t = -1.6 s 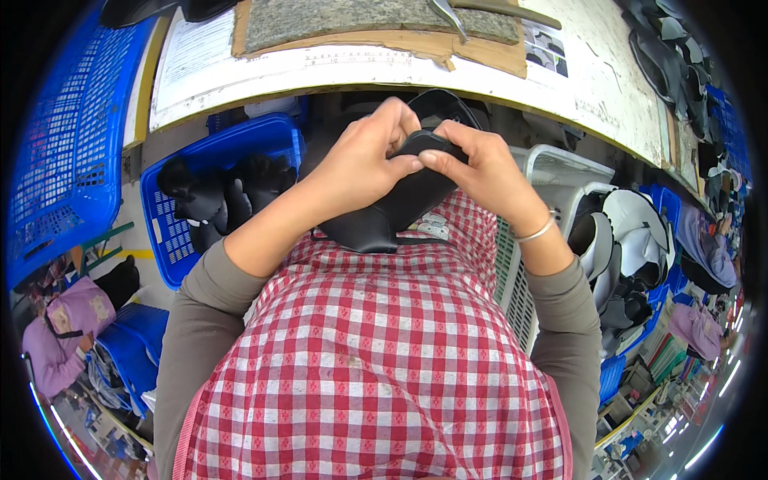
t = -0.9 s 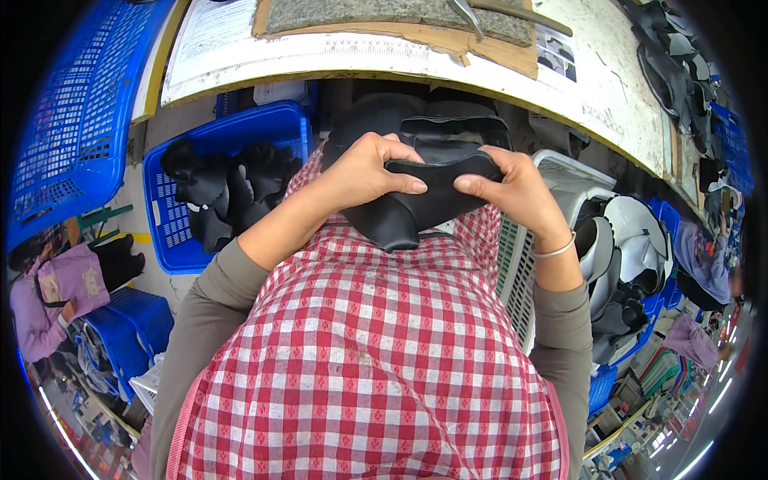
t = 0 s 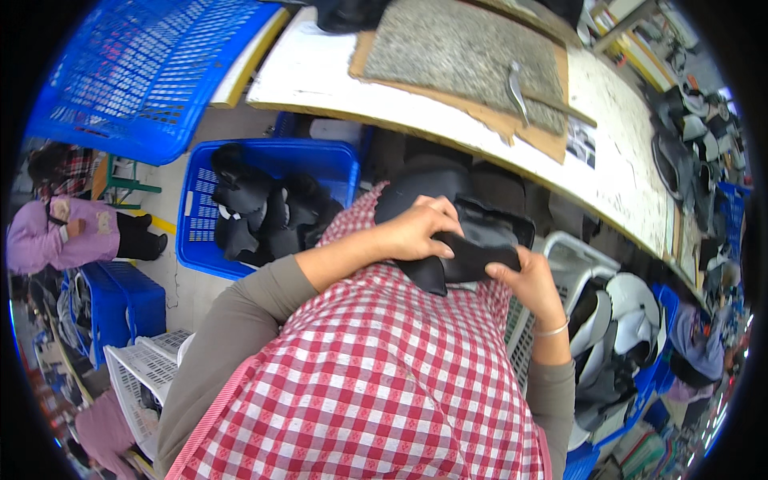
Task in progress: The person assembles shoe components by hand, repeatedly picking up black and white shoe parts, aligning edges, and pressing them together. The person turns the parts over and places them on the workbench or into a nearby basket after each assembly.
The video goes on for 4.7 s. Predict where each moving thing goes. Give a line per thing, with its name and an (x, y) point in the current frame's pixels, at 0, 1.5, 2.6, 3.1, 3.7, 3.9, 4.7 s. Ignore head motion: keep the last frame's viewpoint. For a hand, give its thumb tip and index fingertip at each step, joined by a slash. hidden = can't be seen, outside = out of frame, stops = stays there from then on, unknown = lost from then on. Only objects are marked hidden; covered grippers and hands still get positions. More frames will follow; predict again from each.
metal hammer with wooden handle: (536, 98) (530, 95) (506, 33) (502, 45) (551, 99) (574, 85) (530, 98)
black leather shoe upper: (454, 234) (475, 31) (480, 48) (483, 48) (476, 44) (463, 3) (520, 62)
left hand: (448, 256)/(456, 238) (434, 53)/(473, 31) (480, 16)/(471, 16) (475, 18)/(471, 20) (438, 38)/(420, 23) outside (486, 56)/(510, 36)
right hand: (489, 266)/(496, 253) (544, 111)/(539, 90) (497, 63)/(514, 73) (506, 71)/(521, 81) (549, 125)/(557, 131) (569, 119)/(573, 120) (527, 122)/(539, 125)

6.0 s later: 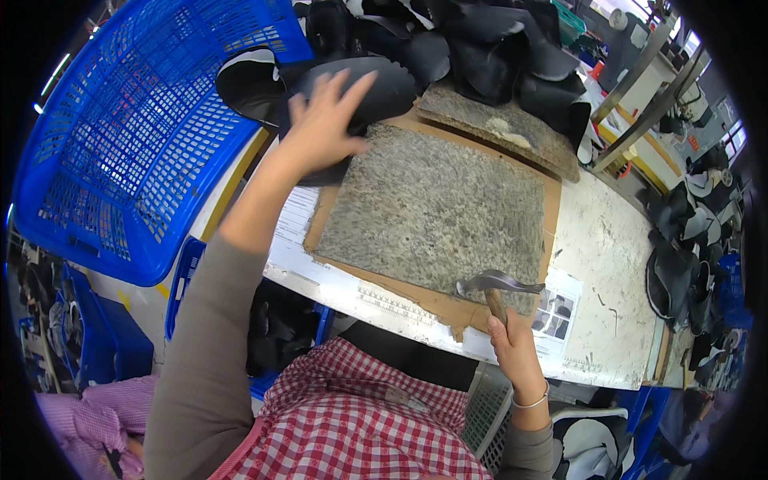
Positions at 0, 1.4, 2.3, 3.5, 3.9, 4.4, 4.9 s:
metal hammer with wooden handle: (494, 298) (517, 260) (544, 285) (506, 256) (514, 311) (485, 332) (485, 350)
black leather shoe upper: (348, 102) (464, 253) (424, 243) (447, 241) (458, 129) (406, 34) (406, 34)
black shoe upper with white lining: (252, 84) (252, 84) (252, 84) (252, 84) (252, 84) (275, 86) (309, 102)
left hand: (360, 135)/(367, 73) (479, 221)/(489, 206) (451, 64)/(447, 44) (451, 232)/(465, 187) (423, 129)/(418, 61) (305, 83)/(278, 84) (321, 82)/(314, 90)
right hand: (490, 315)/(497, 320) (493, 287)/(509, 290) (517, 333)/(525, 320) (497, 284)/(512, 290) (502, 333)/(506, 327) (477, 352)/(485, 355) (471, 379)/(482, 379)

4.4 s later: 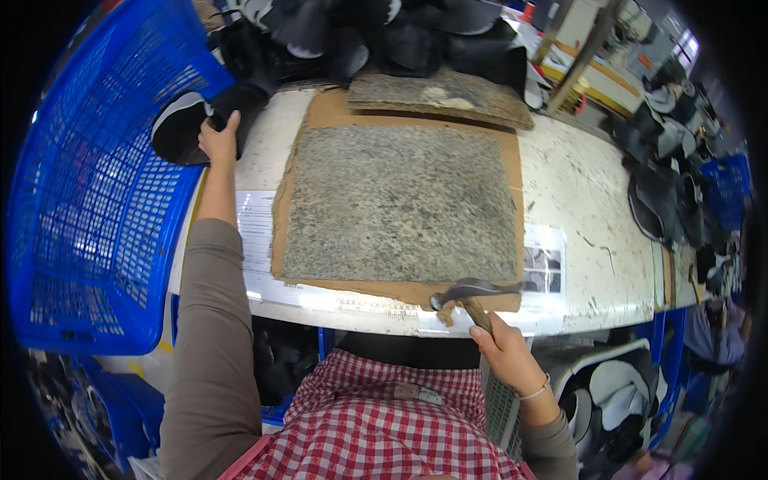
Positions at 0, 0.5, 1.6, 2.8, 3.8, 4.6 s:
metal hammer with wooden handle: (475, 307) (478, 320) (458, 265) (465, 214) (482, 244) (462, 237)
black shoe upper with white lining: (206, 124) (242, 123) (419, 224) (420, 193) (400, 237) (418, 224)
left hand: (235, 111)/(211, 120) (246, 107)/(243, 116) (379, 279)/(405, 227) (377, 207)/(383, 168) (407, 205)/(448, 152) (415, 227)/(415, 184)
right hand: (472, 329)/(482, 329) (471, 359)/(485, 355) (456, 298)/(463, 293) (459, 247)/(475, 245) (481, 278)/(494, 269) (461, 269)/(483, 269)

